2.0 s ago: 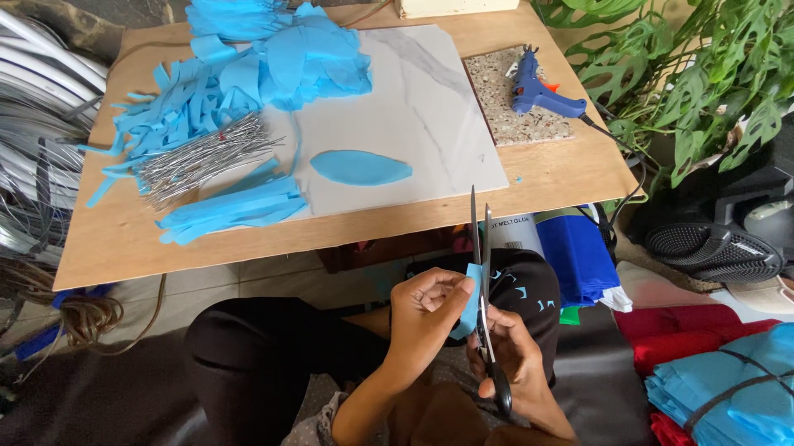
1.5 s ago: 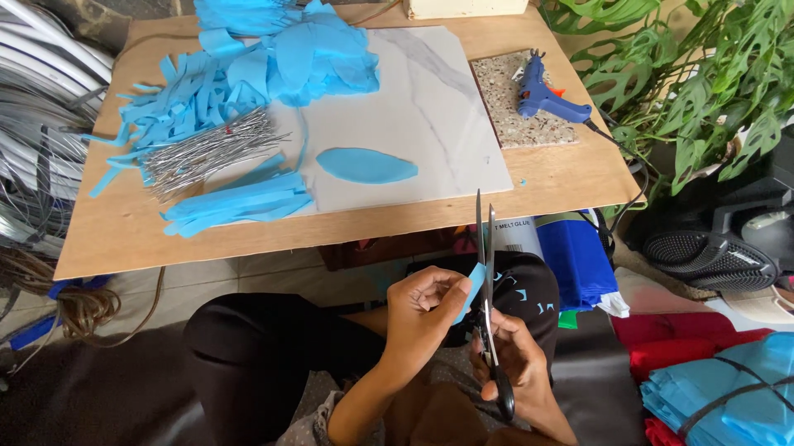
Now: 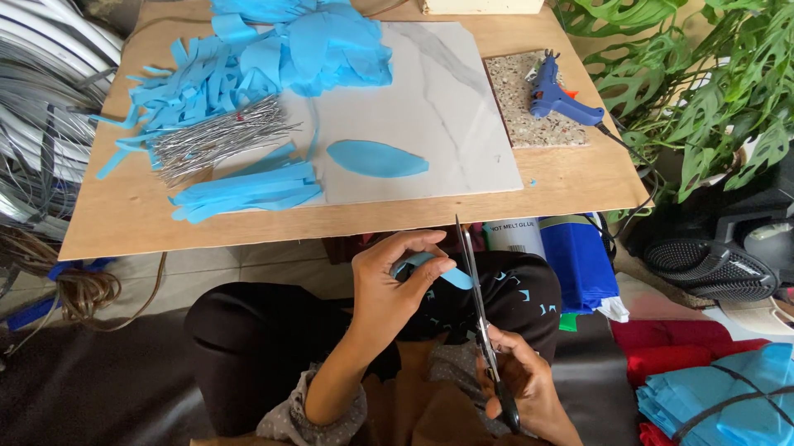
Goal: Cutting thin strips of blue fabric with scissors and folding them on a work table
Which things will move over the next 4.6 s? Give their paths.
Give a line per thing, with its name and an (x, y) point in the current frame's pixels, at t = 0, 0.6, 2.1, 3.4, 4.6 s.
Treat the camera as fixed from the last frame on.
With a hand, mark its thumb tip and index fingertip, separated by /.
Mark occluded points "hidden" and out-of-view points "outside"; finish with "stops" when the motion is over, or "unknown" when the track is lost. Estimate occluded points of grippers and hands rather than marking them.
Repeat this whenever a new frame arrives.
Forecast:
black-handled scissors: (484, 332) (529, 353) hidden hidden hidden
thin blue fabric strip: (434, 264) (400, 264) (178, 177) (129, 171) hidden
left hand: (450, 259)/(443, 237) (406, 237)/(406, 220) (156, 185)/(145, 185) (61, 192)/(43, 185) (181, 192)/(201, 184)
right hand: (493, 412)/(485, 327) (516, 404)/(542, 351) (275, 162)/(266, 153) (187, 60)/(169, 70) outside

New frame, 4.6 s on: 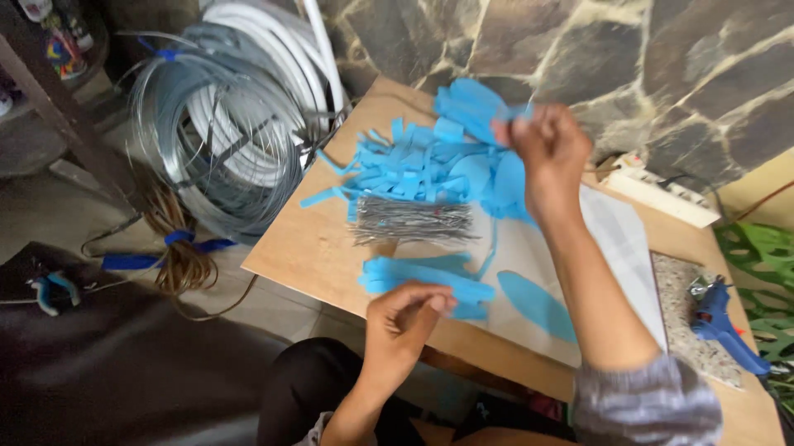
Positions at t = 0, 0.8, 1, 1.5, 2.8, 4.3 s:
thin blue fabric strip: (496, 118) outside outside outside outside outside
left hand: (441, 296)/(453, 292) outside outside outside outside outside
right hand: (520, 121)/(530, 131) outside outside outside outside outside

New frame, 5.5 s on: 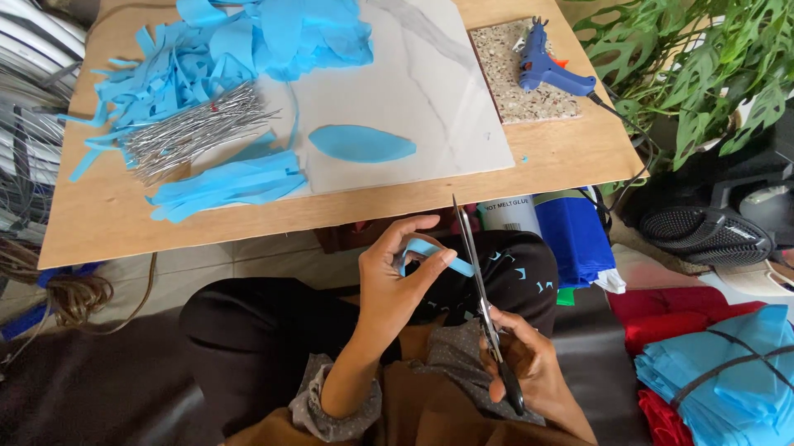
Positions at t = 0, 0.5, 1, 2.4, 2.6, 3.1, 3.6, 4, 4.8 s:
black-handled scissors: (485, 312) (484, 315) (539, 323) hidden hidden hidden hidden hidden hidden
thin blue fabric strip: (428, 250) (424, 243) (415, 248) (196, 173) (190, 172) hidden hidden hidden hidden
left hand: (450, 252)/(438, 221) (444, 246)/(427, 213) (416, 236)/(422, 221) (155, 189)/(142, 191) (160, 192)/(106, 172) (61, 198)/(19, 187) (47, 203)/(25, 192) (40, 206)/(11, 196) (39, 207)/(14, 197)
right hand: (492, 397)/(487, 310) (483, 383)/(489, 316) (520, 364)/(545, 327) (249, 158)/(247, 154) (252, 137)/(243, 128) (162, 32)/(168, 28) (128, 14)/outside (156, 28)/(147, 21) (123, 40)/(129, 53)

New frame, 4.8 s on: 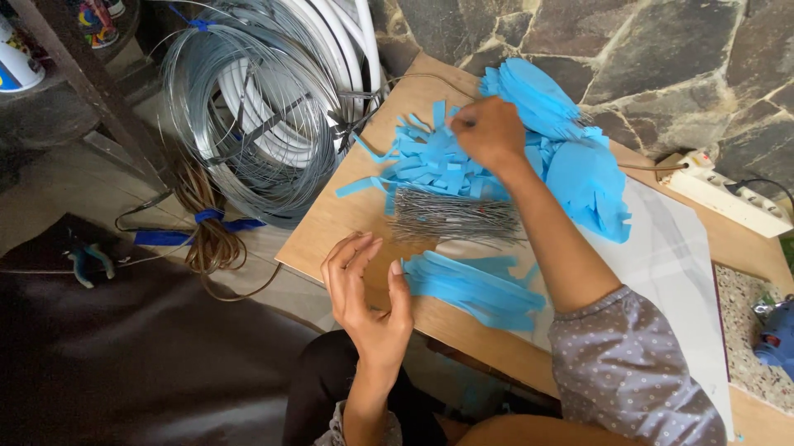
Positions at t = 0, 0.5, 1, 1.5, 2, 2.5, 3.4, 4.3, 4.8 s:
thin blue fabric strip: hidden (553, 138) (633, 410) outside outside outside outside outside outside
left hand: (389, 261)/(379, 243) (492, 319)/(510, 308) (652, 420)/(657, 404) outside outside outside outside outside outside
right hand: (458, 120)/(452, 129) (600, 136)/(590, 165) outside outside outside outside outside outside outside

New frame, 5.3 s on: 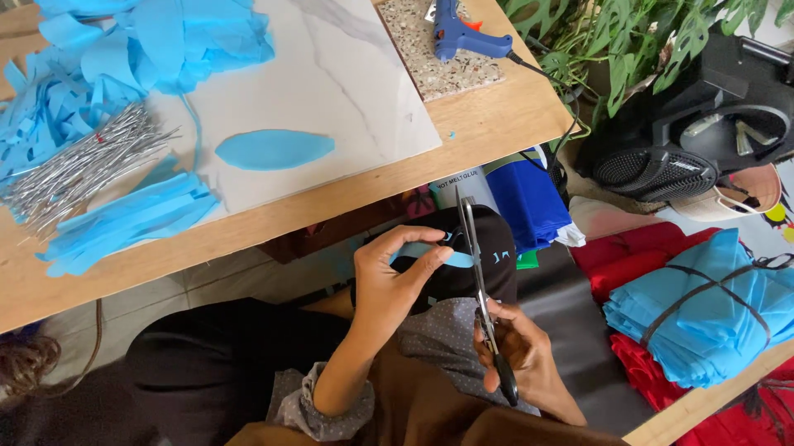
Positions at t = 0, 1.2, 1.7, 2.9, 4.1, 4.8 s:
black-handled scissors: (483, 301) (497, 299) (458, 251) stops
thin blue fabric strip: (426, 251) (402, 242) (381, 245) (29, 230) hidden hidden
thin blue fabric strip: hidden hidden hidden hidden outside (332, 227)
left hand: (447, 248)/(443, 239) (401, 232)/(404, 210) (380, 254)/(376, 244) outside outside (335, 235)/(348, 234)
right hand: (489, 388)/(487, 303) (487, 338)/(502, 303) (387, 310)/(390, 259) (61, 117)/(54, 115) outside (357, 308)/(347, 293)

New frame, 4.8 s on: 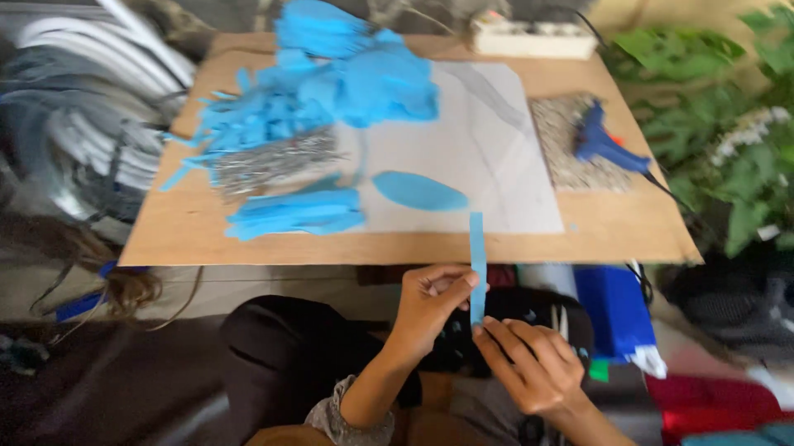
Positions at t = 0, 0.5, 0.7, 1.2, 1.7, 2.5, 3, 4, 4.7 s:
black-handled scissors: (560, 325) (573, 389) (570, 393) (596, 393) (558, 371) (560, 367) (558, 370) (544, 383) (560, 394)
thin blue fabric strip: (478, 269) (536, 318) (539, 316) (538, 327) (552, 345) (556, 346) (555, 335) (507, 312) (504, 303)
left hand: (475, 276)/(482, 279) (531, 308)/(531, 310) (531, 306)/(531, 301) (539, 315)/(542, 316) (552, 338)/(551, 349) (556, 342)/(553, 352) (549, 338)/(549, 345) (528, 314)/(521, 293) (514, 301)/(509, 280)
right hand: (487, 346)/(477, 330) (552, 424)/(566, 414) (542, 434)/(568, 412) (561, 441)/(602, 401) outside/(552, 360) (551, 445)/(553, 361) outside/(557, 367) outside/(544, 382) outside/(559, 395)

